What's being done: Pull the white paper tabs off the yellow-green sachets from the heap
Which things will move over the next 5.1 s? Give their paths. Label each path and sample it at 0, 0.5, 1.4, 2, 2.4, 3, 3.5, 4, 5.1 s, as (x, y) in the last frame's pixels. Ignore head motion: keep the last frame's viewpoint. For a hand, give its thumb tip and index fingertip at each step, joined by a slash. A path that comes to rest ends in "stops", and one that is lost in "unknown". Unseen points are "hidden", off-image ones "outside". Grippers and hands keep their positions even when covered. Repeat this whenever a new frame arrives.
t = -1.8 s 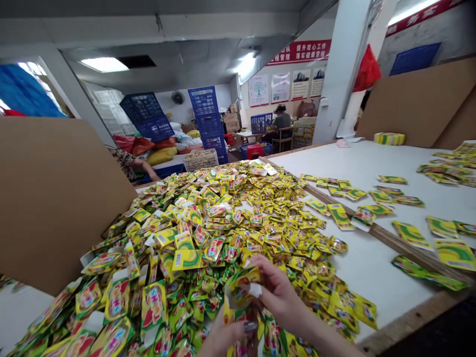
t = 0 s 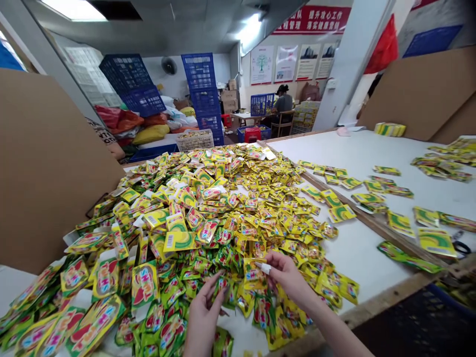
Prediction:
small yellow-green carton: hidden hidden (211, 303) (235, 322) (263, 340) (292, 286) hidden hidden hidden
yellow sachet: (254, 274) (239, 286) (256, 262) (246, 309) hidden hidden hidden hidden hidden
yellow sachet: hidden hidden hidden hidden (244, 298) (244, 298) (244, 298) (239, 292) (221, 301)
left hand: (228, 287)/(221, 274) (235, 289)/(237, 281) (220, 289)/(225, 283) (256, 344)/(258, 304) outside/(275, 317) (252, 331)/(246, 290) (189, 291)/(187, 270) (199, 287)/(189, 266) (227, 311)/(225, 293)
right hand: (261, 264)/(265, 268) (247, 290)/(248, 266) (259, 268)/(256, 262) (267, 311)/(246, 315) (277, 343)/outside (321, 299)/(308, 299) (259, 298)/(253, 280) (253, 284)/(248, 285) (236, 300)/(238, 290)

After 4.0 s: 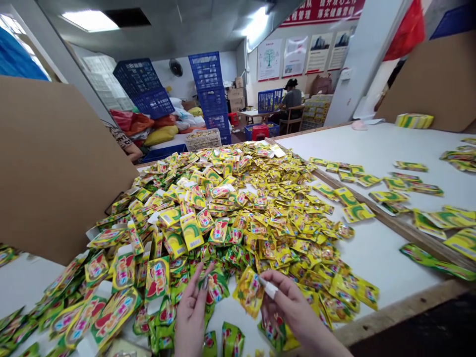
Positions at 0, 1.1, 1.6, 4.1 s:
yellow sachet: (249, 291) (231, 298) (259, 306) hidden
left hand: (210, 283)/(200, 263) (238, 308)/(235, 291) (161, 289)/(184, 272) (228, 279)/(231, 271)
right hand: (263, 283)/(259, 284) (247, 298)/(248, 288) (264, 305)/(260, 311) (280, 326)/(274, 303)

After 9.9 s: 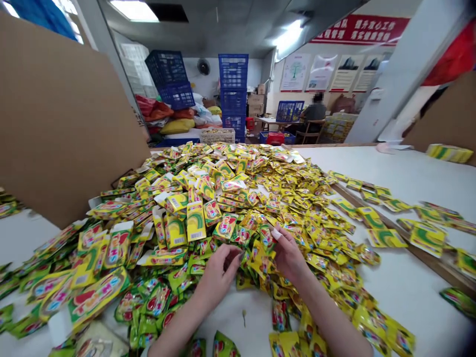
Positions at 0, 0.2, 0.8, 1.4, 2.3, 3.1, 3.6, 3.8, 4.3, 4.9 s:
small yellow-green carton: (196, 221) (196, 221) (196, 221) (196, 221) (223, 222) (242, 274) (241, 268) (335, 201) hidden hidden
yellow sachet: (262, 256) (259, 273) hidden hidden hidden hidden hidden hidden hidden hidden
green sachet: hidden (252, 251) (239, 248) (256, 236) (275, 228) (253, 268) hidden hidden hidden hidden
yellow sachet: hidden hidden hidden hidden hidden hidden hidden hidden (272, 226) (252, 230)
green sachet: hidden hidden hidden hidden hidden hidden hidden hidden (235, 240) (227, 234)
left hand: (243, 257)/(246, 254) (254, 264)/(258, 260) (238, 250)/(241, 249) (253, 240)/(248, 246) (238, 233)/(231, 223) (253, 296)/(251, 252) (252, 285)/(245, 237) (239, 246)/(238, 230) (240, 245)/(238, 239) (234, 240)/(226, 244)
right hand: (271, 231)/(272, 238) (262, 238)/(265, 246) (247, 252)/(250, 251) (265, 243)/(253, 241) (274, 231)/(270, 227) (263, 275)/(248, 272) (267, 262)/(262, 269) (308, 220)/(318, 204) (278, 230)/(275, 229) (259, 242)/(258, 238)

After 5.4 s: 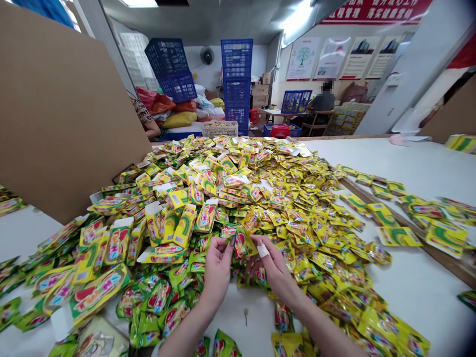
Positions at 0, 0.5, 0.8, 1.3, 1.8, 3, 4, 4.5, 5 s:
small yellow-green carton: (207, 215) (207, 215) (210, 208) (225, 243) (241, 273) hidden hidden hidden hidden
small yellow-green carton: (185, 225) (185, 225) (185, 225) (185, 225) (185, 225) (185, 225) (185, 225) (193, 225) (234, 250)
green sachet: (238, 242) (251, 243) (259, 238) (275, 228) (256, 255) hidden hidden hidden hidden
yellow sachet: hidden hidden hidden hidden hidden hidden (231, 236) (250, 233) (264, 231)
left hand: (235, 241)/(229, 247) (230, 237)/(224, 235) (219, 210)/(208, 209) (235, 248)/(235, 239) (255, 292)/(254, 285) (230, 247)/(238, 226) (225, 241)/(222, 232) (207, 227)/(186, 213) (234, 256)/(236, 246)
right hand: (253, 248)/(248, 240) (252, 246)/(251, 243) (263, 243)/(261, 235) (278, 233)/(279, 225) (266, 261)/(252, 255) (291, 213)/(297, 202) (238, 249)/(244, 252) (249, 238)/(248, 238) (264, 235)/(261, 233)

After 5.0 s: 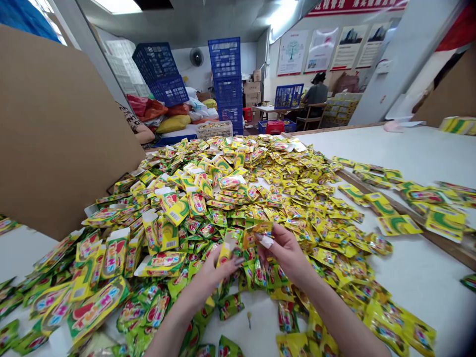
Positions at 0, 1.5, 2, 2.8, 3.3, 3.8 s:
small yellow-green carton: (225, 258) outside hidden hidden hidden hidden
small yellow-green carton: (116, 254) (116, 254) (116, 254) (116, 254) (103, 258) (189, 284)
yellow sachet: hidden outside outside (260, 341) (279, 322) (307, 311)
left hand: (230, 260)/(233, 249) outside outside (248, 342)/(257, 314) (156, 250)/(112, 253) (185, 280)/(186, 271)
right hand: (258, 237)/(256, 235) outside (323, 345)/(317, 331) (265, 344)/(267, 300) (281, 334)/(270, 313) (307, 313)/(297, 295)

